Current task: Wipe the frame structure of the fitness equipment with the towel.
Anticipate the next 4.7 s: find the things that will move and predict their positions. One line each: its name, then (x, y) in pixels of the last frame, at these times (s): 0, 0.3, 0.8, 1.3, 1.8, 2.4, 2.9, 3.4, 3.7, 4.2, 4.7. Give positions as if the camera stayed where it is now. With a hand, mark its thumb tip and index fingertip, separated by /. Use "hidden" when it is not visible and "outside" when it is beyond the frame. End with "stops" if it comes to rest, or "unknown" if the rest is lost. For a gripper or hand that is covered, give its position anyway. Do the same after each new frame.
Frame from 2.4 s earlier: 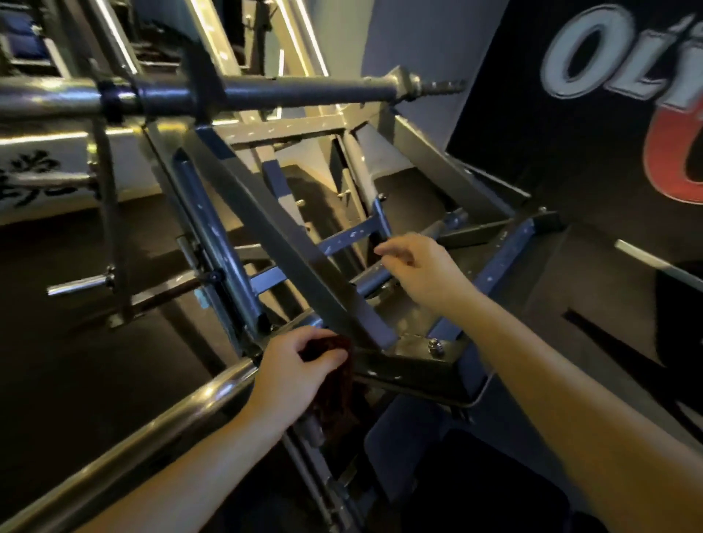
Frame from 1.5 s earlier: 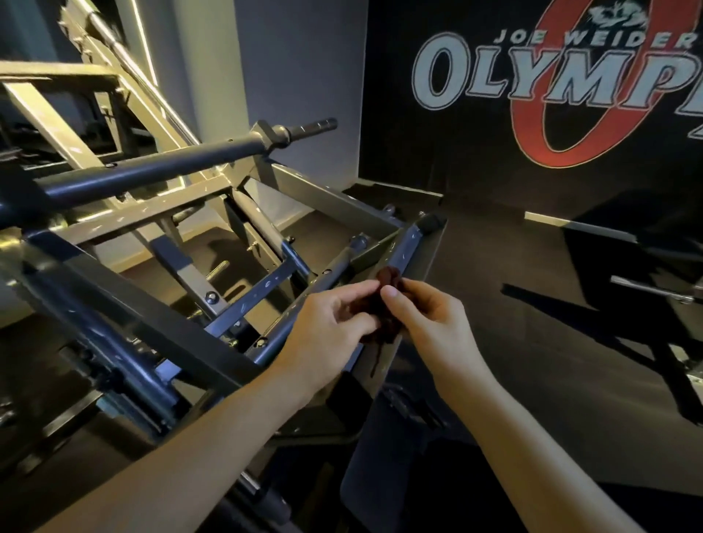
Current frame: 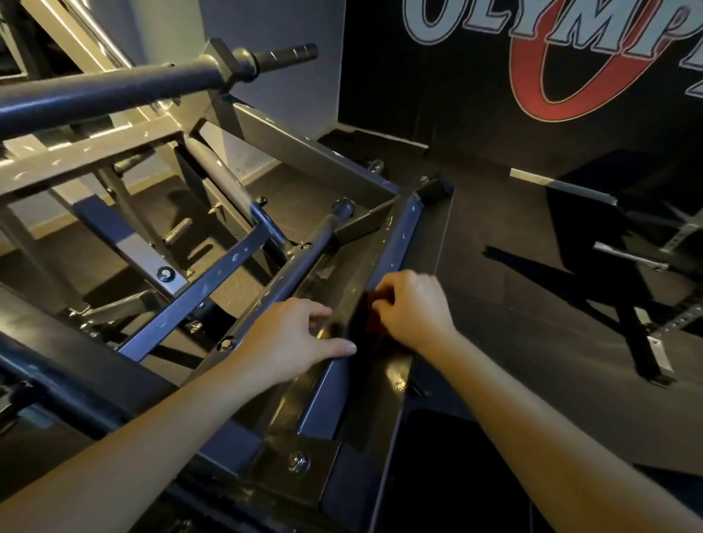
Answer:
dark red towel: (380, 327) (385, 311) (386, 293) (394, 305) (413, 233) (416, 229) (411, 234) (422, 234) (430, 196) (394, 193) (370, 233)
left hand: (356, 340)/(338, 299) (358, 329)/(340, 293) (377, 297)/(354, 275) (380, 288)/(364, 282) (379, 288)/(352, 273) (389, 261)/(371, 256) (388, 263)/(368, 257) (412, 220)/(399, 206) (456, 189)/(429, 173) (406, 169)/(400, 164) (376, 218)/(388, 213)
right hand: (374, 301)/(371, 296) (380, 285)/(378, 280) (385, 270)/(383, 264) (385, 277)/(380, 272) (415, 213)/(415, 211) (416, 210)/(413, 209) (407, 212)/(403, 209) (423, 207)/(420, 197) (442, 176)/(433, 169) (435, 166)/(415, 157) (421, 232)/(440, 215)

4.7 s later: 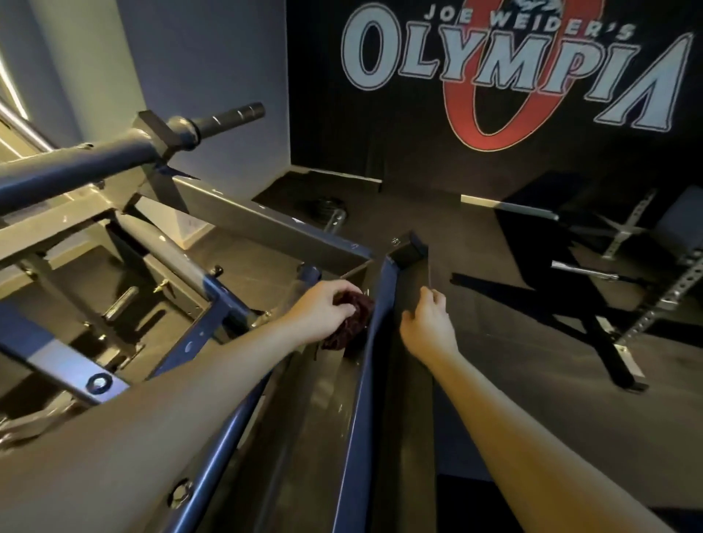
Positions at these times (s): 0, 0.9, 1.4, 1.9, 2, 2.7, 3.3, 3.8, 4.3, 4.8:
dark red towel: (349, 321) (350, 311) (356, 290) (357, 292) (359, 281) (351, 297) (358, 286) (330, 372) (326, 400) outside
left hand: (353, 302)/(366, 294) (360, 300)/(365, 293) (366, 273)/(369, 267) (370, 280)/(375, 273) (367, 268)/(371, 262) (364, 282)/(367, 277) (369, 268)/(371, 264) (354, 349)/(359, 343) (349, 374)/(358, 365) outside
right hand: (405, 311)/(422, 286) (408, 309)/(429, 280) (409, 310)/(428, 280) (409, 313)/(428, 281) (409, 311)/(428, 281) (407, 313)/(427, 280) (410, 313)/(429, 280) (409, 317)/(424, 288) (404, 393)/(425, 344) (401, 396)/(425, 350)

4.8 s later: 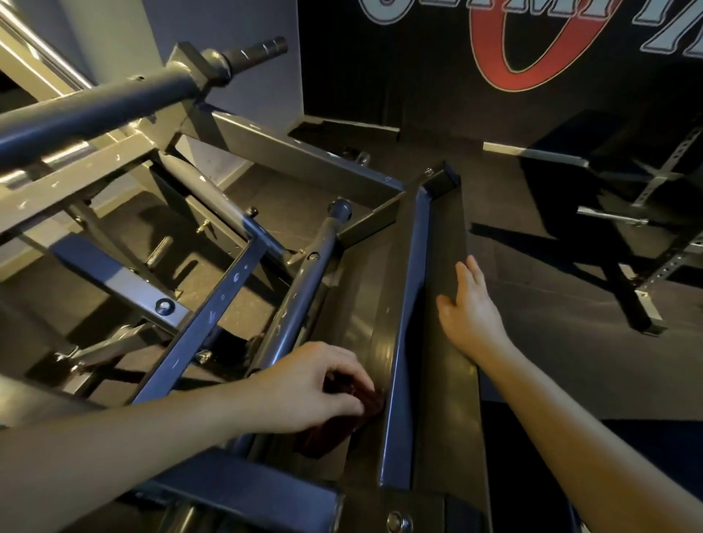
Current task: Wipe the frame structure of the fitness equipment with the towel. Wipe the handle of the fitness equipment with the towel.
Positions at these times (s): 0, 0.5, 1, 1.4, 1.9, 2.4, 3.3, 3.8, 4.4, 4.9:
dark red towel: (343, 415) (368, 324) (360, 365) (354, 486) (345, 413) (296, 379) (241, 371) (251, 377) (284, 313) (287, 304)
left hand: (366, 403)/(380, 394) (387, 306)/(394, 299) (385, 344)/(392, 336) (362, 493)/(386, 483) (340, 369)/(339, 348) (252, 368)/(255, 351) (181, 377)/(52, 363) (169, 388)/(60, 373) (272, 345)/(235, 342) (281, 352)/(259, 357)
right hand: (441, 298)/(462, 261) (445, 294)/(464, 258) (450, 294)/(464, 260) (444, 301)/(459, 261) (391, 393)/(373, 366) (290, 361)/(281, 344) (236, 361)/(239, 360) (245, 379)/(243, 380) (285, 312)/(286, 309) (290, 309)/(286, 308)

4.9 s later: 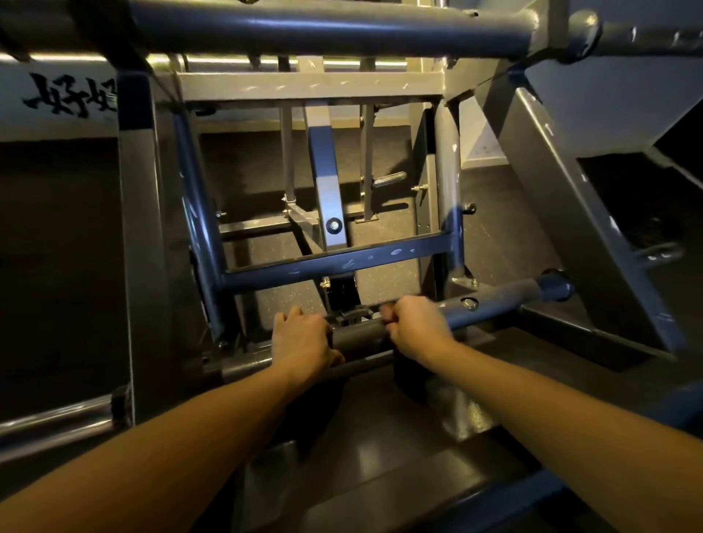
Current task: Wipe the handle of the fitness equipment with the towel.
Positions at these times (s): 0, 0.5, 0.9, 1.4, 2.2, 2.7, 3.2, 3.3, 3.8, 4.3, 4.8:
dark red towel: (390, 321) (411, 314) (470, 300) (426, 306) (468, 317) (468, 286) (410, 312) (390, 318) (313, 341) (261, 399) (267, 448)
left hand: (344, 351)/(329, 334) (346, 350)/(332, 330) (367, 342)/(358, 320) (369, 341)/(357, 318) (371, 345)/(358, 323) (372, 342)/(358, 322) (365, 349)/(356, 327) (358, 349)/(352, 323) (240, 331)/(242, 282) (164, 383)/(145, 313) (119, 499)/(129, 394)
right hand: (388, 327)/(387, 322) (407, 317)/(408, 313) (474, 308)/(472, 299) (423, 305)/(423, 305) (457, 296)/(457, 300) (466, 288)/(469, 287) (394, 307)/(400, 308) (373, 312)/(378, 312) (287, 336)/(291, 338) (234, 382)/(224, 388) (263, 419)/(242, 397)

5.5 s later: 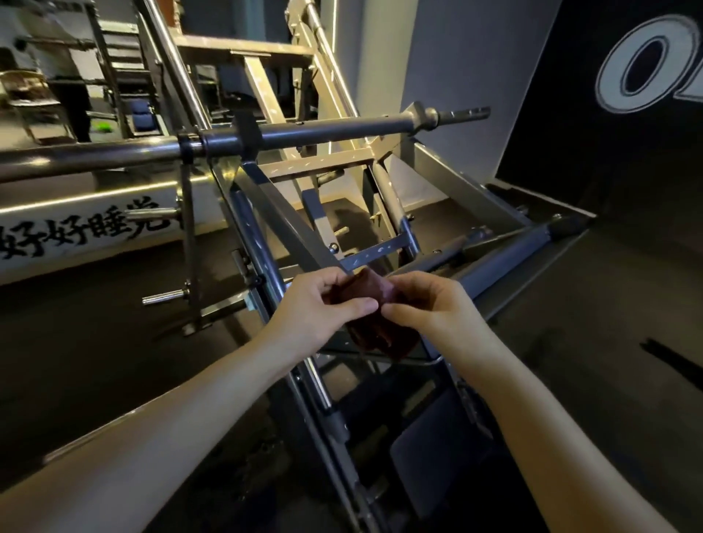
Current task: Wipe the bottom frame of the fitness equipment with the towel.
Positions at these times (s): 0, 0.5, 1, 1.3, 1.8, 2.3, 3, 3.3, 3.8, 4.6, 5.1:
dark red towel: (376, 312) (344, 384) (372, 366) (374, 368) (389, 372) (398, 373) (368, 366) (393, 357) (379, 359) (347, 358) (351, 361)
left hand: (374, 301)/(365, 295) (347, 358)/(348, 361) (366, 340)/(364, 341) (372, 345)/(371, 340) (383, 346)/(384, 347) (393, 348)/(393, 348) (360, 342)/(359, 342) (398, 344)/(393, 335) (387, 362)/(389, 344) (346, 350)/(350, 342) (352, 355)/(358, 342)
right hand: (387, 307)/(379, 289) (422, 334)/(431, 304) (421, 329)/(441, 312) (422, 330)/(440, 313) (422, 333)/(443, 310) stops

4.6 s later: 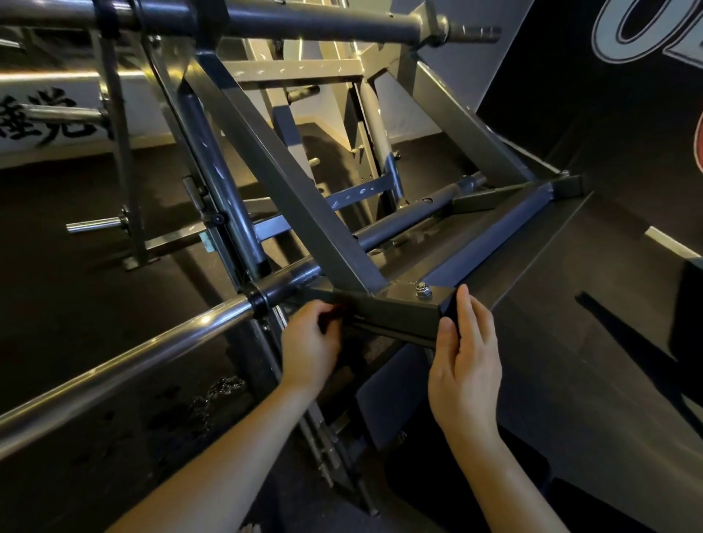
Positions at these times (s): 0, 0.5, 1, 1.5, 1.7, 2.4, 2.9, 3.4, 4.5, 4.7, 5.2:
dark red towel: (338, 327) (344, 332) (325, 321) (328, 314) (320, 313) (331, 320) (328, 311) (308, 324) (330, 368) (335, 404) (284, 493)
left hand: (337, 318)/(343, 310) (346, 325)/(353, 310) (325, 315)/(332, 309) (330, 308)/(334, 302) (328, 309)/(330, 302) (335, 309)/(338, 301) (327, 293)/(320, 292) (298, 302)/(293, 301) (326, 352)/(325, 343) (332, 384)/(335, 374) (291, 461)/(310, 453)
right hand: (448, 319)/(466, 283) (449, 319)/(467, 283) (446, 319)/(465, 282) (448, 318)/(466, 283) (450, 317)/(467, 284) (449, 315)/(467, 285) (447, 318)/(465, 283) (449, 314)/(467, 285) (437, 337)/(461, 305) (424, 390)/(439, 355) (297, 494)/(301, 459)

